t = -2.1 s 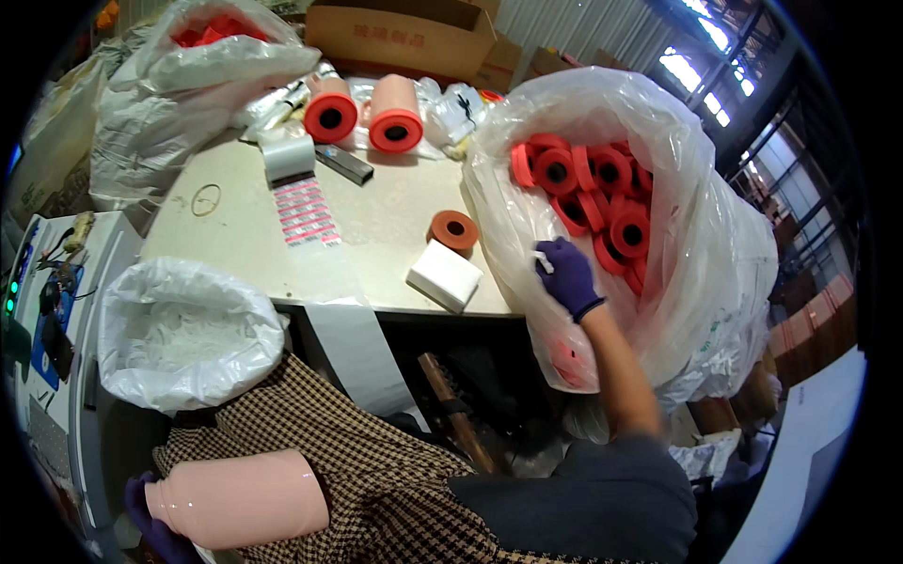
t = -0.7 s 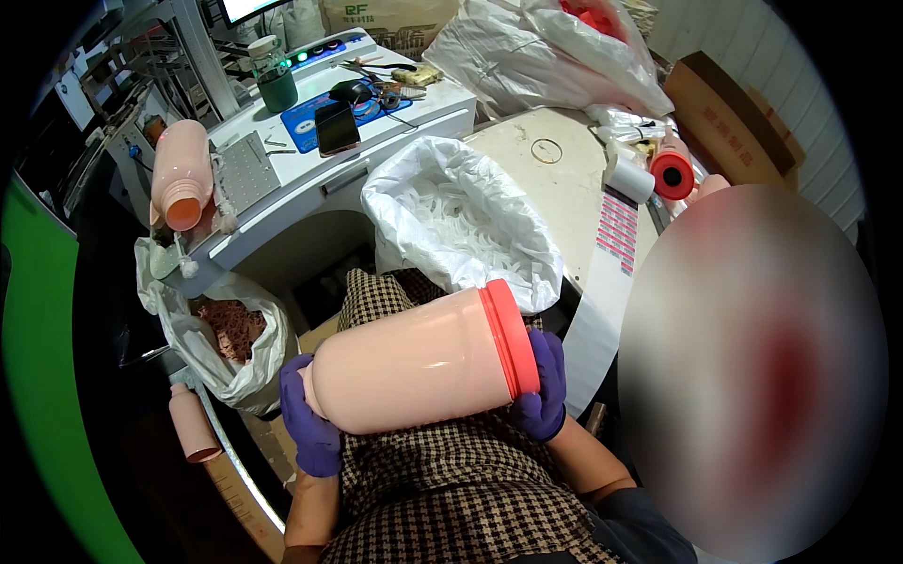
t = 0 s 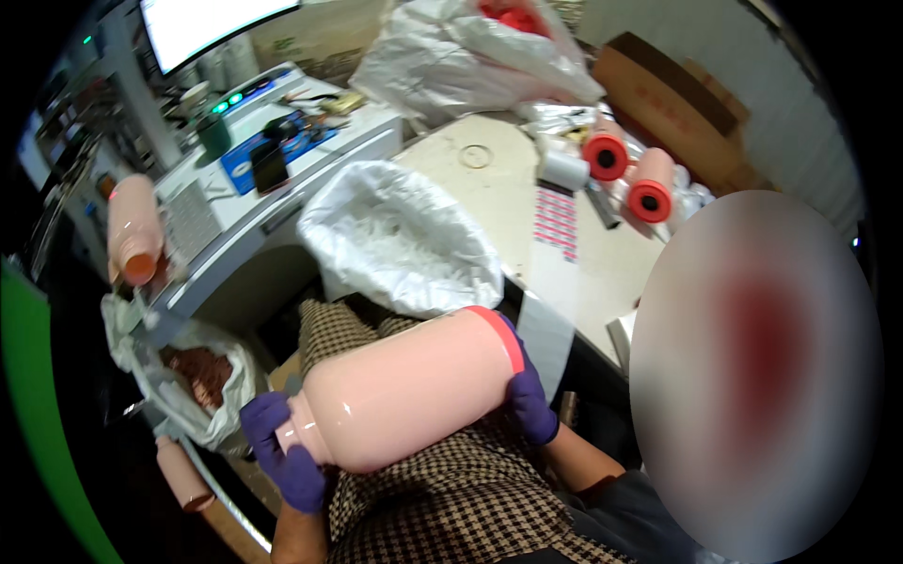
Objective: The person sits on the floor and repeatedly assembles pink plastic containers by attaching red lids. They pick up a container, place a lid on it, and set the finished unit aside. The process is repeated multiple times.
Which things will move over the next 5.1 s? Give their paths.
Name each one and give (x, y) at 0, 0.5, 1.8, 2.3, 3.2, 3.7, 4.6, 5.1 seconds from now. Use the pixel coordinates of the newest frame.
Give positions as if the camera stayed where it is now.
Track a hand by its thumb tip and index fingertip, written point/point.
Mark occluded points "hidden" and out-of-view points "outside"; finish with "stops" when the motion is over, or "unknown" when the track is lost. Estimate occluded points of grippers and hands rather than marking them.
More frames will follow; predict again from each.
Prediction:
pink plastic container with handle: (402, 392) (706, 194) hidden (656, 235) stops
red round lid: (501, 338) (689, 253) hidden (669, 246) stops
pink plastic container with handle: (183, 475) (183, 475) (181, 487) (246, 476) (250, 447) (241, 449) (266, 449) (262, 436)
left hand: (296, 437)/(280, 406) (342, 401)/(336, 380) (174, 485)/(184, 488) (265, 492)/(240, 473) (365, 446)/(317, 400) (376, 447)/(349, 403) (333, 459)/(310, 469) (332, 451)/(304, 450)
right hand: (503, 371)/(491, 318) (694, 254)/(695, 237) (440, 330)/(433, 314) (325, 435)/(304, 362) (363, 456)/(346, 431) (382, 457)/(373, 436) (200, 388)/(186, 370) (347, 259)/(347, 251)

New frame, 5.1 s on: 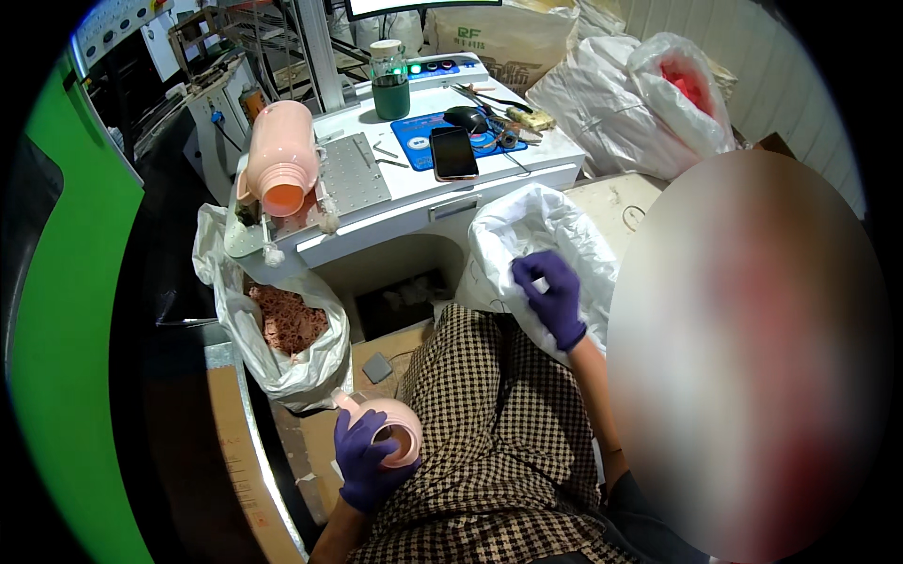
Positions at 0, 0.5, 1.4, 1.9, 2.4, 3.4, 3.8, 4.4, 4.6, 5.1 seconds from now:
pink plastic container with handle: (387, 430) (388, 427) (398, 408) (380, 408) (373, 414) (246, 199) (282, 158) (292, 152) stops
pink plastic container with handle: (282, 155) (282, 155) (282, 155) (282, 155) (282, 155) (522, 291) (600, 389) (567, 435) (523, 405) (464, 366)
left hand: (418, 453)/(395, 445) (422, 444)/(402, 429) (428, 427)/(402, 385) (438, 430)/(430, 391) (430, 431)/(406, 390) (277, 285)/(234, 268) (321, 196)/(287, 173) (519, 414)/(523, 325) (537, 466)/(537, 402) (464, 443)/(469, 435)
right hand: (513, 278)/(515, 270) (542, 279)/(545, 266) (439, 436)/(430, 418) (428, 433)/(419, 422) (430, 442)/(404, 427) (580, 380)/(584, 362) (644, 416)/(655, 398) (592, 446)/(599, 430) (536, 453)/(539, 427) (691, 437)/(698, 431)

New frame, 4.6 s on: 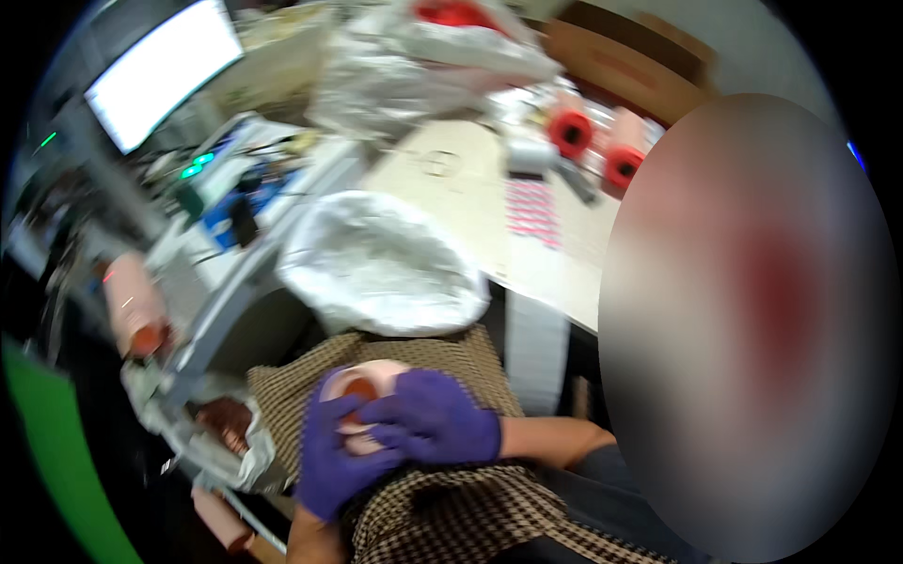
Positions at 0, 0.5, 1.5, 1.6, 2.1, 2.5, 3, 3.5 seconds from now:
pink plastic container with handle: (367, 399) (337, 381) (441, 414) (431, 408) (446, 406) (376, 385) (341, 396) (405, 402)
red round lid: hidden hidden hidden hidden hidden (665, 301) (478, 393) (524, 314)
left hand: (406, 446)/(367, 393) (349, 451)/(340, 444) (348, 426)/(346, 405) (349, 418)/(342, 401) (343, 413)/(361, 398) (307, 421)/(320, 395) (358, 419)/(329, 396) (353, 417)/(349, 401)
right hand: (385, 438)/(370, 415) (598, 331)/(601, 322) (755, 355)/(766, 348) (747, 378)/(761, 373) (752, 381)/(768, 362) (698, 321)/(705, 289) (482, 428)/(474, 400) (553, 334)/(549, 304)

